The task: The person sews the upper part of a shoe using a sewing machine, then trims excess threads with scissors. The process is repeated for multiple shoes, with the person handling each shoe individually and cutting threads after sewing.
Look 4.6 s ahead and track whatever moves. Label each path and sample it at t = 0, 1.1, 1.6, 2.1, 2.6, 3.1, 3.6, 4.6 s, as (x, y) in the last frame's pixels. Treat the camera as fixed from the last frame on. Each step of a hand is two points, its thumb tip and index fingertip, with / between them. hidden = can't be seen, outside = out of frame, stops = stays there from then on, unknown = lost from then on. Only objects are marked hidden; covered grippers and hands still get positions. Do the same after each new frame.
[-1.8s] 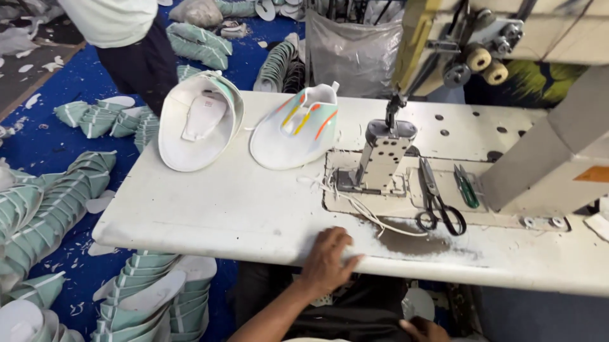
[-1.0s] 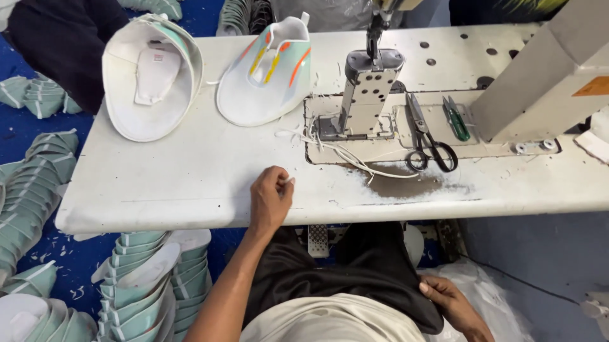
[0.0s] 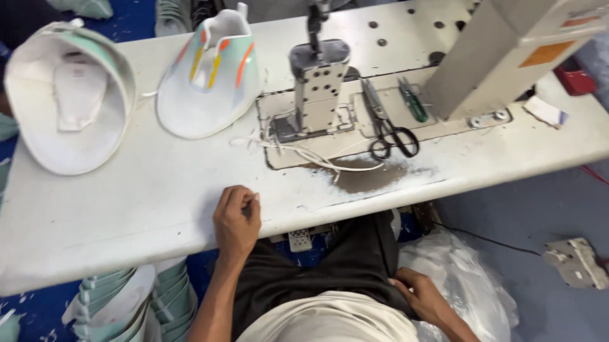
white and mint shoe upper with orange and yellow stripes: (209, 81) (209, 81) (209, 81) (203, 82) (236, 73) (239, 74) (182, 69) (193, 152)
left hand: (259, 194)/(252, 195) (240, 180)/(233, 181) (223, 142)/(204, 132) (197, 114)/(152, 115) (220, 106)/(173, 104) (233, 114)/(187, 113) (170, 95)/(153, 83) (158, 221)/(155, 163)
right hand: (390, 282)/(395, 285) (386, 267)/(387, 261) (459, 150)/(461, 144) (364, 142)/(366, 136) (334, 162)/(336, 157) (333, 177)/(332, 162) (332, 171)/(333, 157) (283, 168)/(286, 148)

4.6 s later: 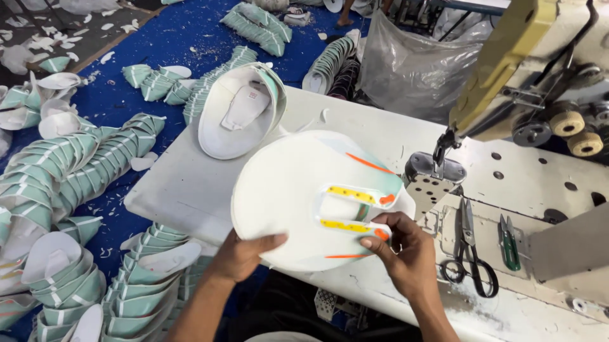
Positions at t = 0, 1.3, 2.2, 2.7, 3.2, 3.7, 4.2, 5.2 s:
white and mint shoe upper with orange and yellow stripes: (319, 199) (521, 291) (447, 196) (442, 161) (437, 163) (440, 159) (446, 160) (456, 154)
left hand: (266, 231)/(281, 187) (422, 314)/(437, 304) (385, 198)/(391, 187) (408, 172)/(407, 159) (416, 161)/(409, 145) (419, 163)/(412, 148) (420, 165)/(411, 148) (425, 165)/(413, 155)
right hand: (366, 239)/(375, 224) (545, 331)/(549, 323) (459, 163)/(466, 159) (459, 149)/(467, 141) (460, 195)/(469, 187) (474, 155)/(486, 147) (486, 149)/(502, 140) (448, 154)/(450, 143)

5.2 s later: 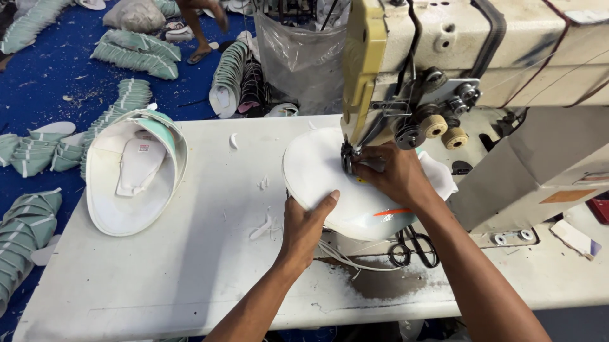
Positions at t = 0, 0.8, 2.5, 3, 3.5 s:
left hand: (338, 195)/(327, 182) (319, 194)/(298, 178) (319, 188)/(317, 202) (308, 187)/(316, 189) (296, 182)/(305, 198)
right hand: (359, 171)/(358, 158) (371, 176)/(372, 168) unknown

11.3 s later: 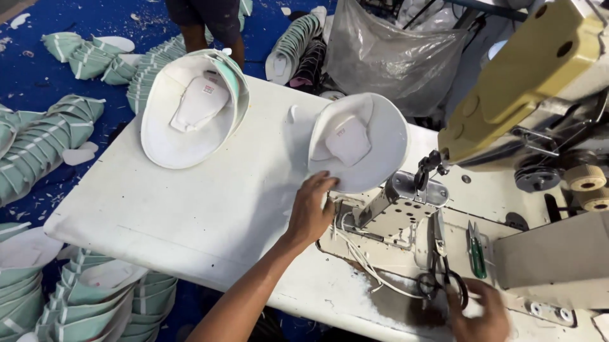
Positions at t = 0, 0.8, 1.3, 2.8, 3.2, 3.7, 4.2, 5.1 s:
white and mint shoe upper with orange and yellow stripes: (357, 143) (310, 128) (308, 132) (311, 156) (317, 171) (324, 173) (323, 160) (323, 185)
large black-handled scissors: (440, 258) (446, 268) (445, 255) (358, 281) (389, 280) (403, 257) (378, 273) (374, 235)
left hand: (331, 202)/(335, 179) (293, 177)/(270, 162) (289, 197)/(265, 172) (292, 199)/(271, 186) (299, 225)/(287, 219) (326, 172)/(314, 157) (324, 186)/(317, 190) (309, 176)/(311, 173)
right hand: (446, 320)/(465, 309) (449, 282)/(455, 264) (442, 281)/(456, 267) (337, 335)/(366, 295) (371, 317)/(408, 290) (389, 297)/(424, 272) (360, 297)/(379, 268) (371, 258)/(393, 235)

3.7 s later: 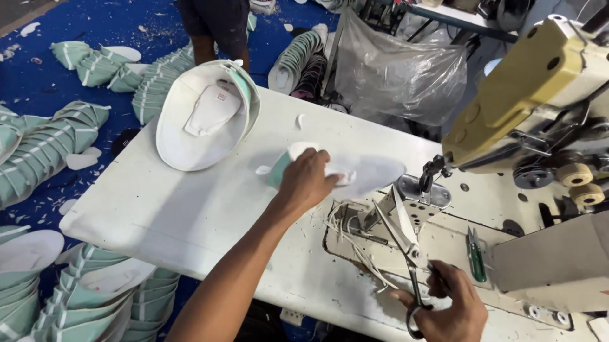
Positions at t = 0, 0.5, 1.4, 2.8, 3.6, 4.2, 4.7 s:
white and mint shoe upper with orange and yellow stripes: (338, 174) (335, 162) (339, 182) (338, 210) (335, 205) (339, 211) (341, 208)
large black-handled scissors: (413, 255) (387, 272) (385, 234) (388, 227) (382, 218) (420, 242) (429, 234)
left hand: (340, 172)/(328, 158) (336, 187)/(329, 191) (327, 174)/(329, 172) (315, 177)/(316, 177) (325, 175)/(325, 186) (363, 218)/(358, 185) (355, 203)/(346, 192)
right hand: (399, 293)/(433, 270) (371, 294)/(389, 268) (382, 256)/(403, 233) (399, 255)/(413, 222) (419, 242)/(407, 214) (413, 277)/(445, 248) (437, 270)/(463, 235)

